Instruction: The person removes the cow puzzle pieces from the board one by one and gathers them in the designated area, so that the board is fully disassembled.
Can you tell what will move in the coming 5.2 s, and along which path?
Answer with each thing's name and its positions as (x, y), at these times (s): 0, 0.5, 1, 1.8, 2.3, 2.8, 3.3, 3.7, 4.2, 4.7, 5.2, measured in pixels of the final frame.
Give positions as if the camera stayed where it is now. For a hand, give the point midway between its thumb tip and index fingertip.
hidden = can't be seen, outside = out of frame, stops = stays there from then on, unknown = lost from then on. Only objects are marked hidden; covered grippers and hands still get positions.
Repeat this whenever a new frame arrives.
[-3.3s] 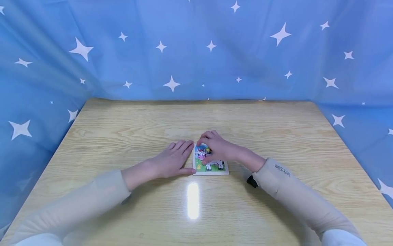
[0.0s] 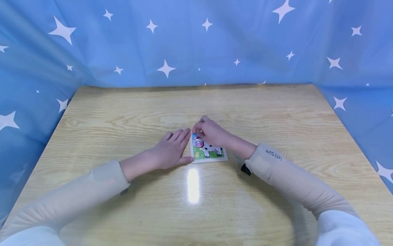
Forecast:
blue puzzle corner piece with cow's horns: (196, 136) (196, 136) (196, 136) (196, 136) (197, 135) (197, 136) (198, 136) (197, 139) (206, 137) (225, 135) (236, 132)
right hand: (201, 135) (200, 134) (203, 133) (201, 133) (202, 133) (202, 134) (203, 135) (202, 138) (214, 135) (231, 132) (243, 130)

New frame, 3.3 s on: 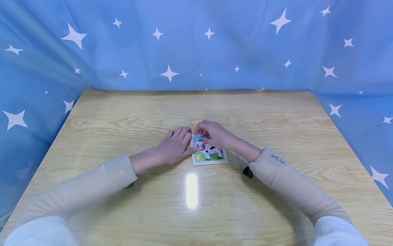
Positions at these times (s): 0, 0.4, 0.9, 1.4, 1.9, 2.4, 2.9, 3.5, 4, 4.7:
blue puzzle corner piece with cow's horns: (198, 138) (198, 141) (207, 139) (225, 138) (235, 135) (243, 133) (248, 131) stops
right hand: (203, 138) (203, 140) (214, 138) (230, 135) (242, 133) (251, 130) (255, 128) (256, 128) (255, 128) (245, 131)

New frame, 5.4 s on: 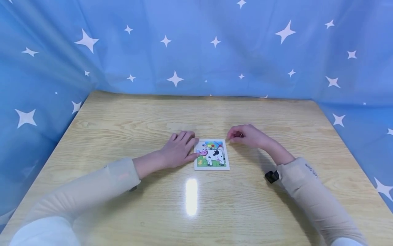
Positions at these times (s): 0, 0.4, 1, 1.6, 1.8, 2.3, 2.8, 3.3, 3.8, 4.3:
right hand: (235, 140) (227, 142) (217, 144) (210, 146) (210, 147) (210, 147) (210, 147) (210, 147) (213, 144) (220, 142)

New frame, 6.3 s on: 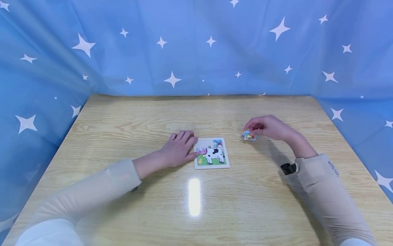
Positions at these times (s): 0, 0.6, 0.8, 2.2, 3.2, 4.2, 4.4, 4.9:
puzzle edge piece with yellow and red shapes: (248, 135) (258, 134) (261, 135) (263, 136) stops
right hand: (254, 132) (262, 131) (263, 131) (266, 132) (256, 133) (237, 137) (236, 138) (230, 140)

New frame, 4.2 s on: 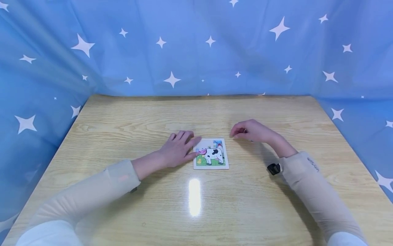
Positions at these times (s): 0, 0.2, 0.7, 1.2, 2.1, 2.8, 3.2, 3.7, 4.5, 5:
blue puzzle corner piece with cow's tail: (218, 144) (218, 144) (218, 144) (218, 144) (218, 143) (219, 143) (220, 142) (221, 143) (235, 140) (245, 137)
right hand: (237, 138) (235, 138) (230, 140) (225, 144) (222, 148) (222, 148) (224, 147) (225, 144) (239, 139) (249, 135)

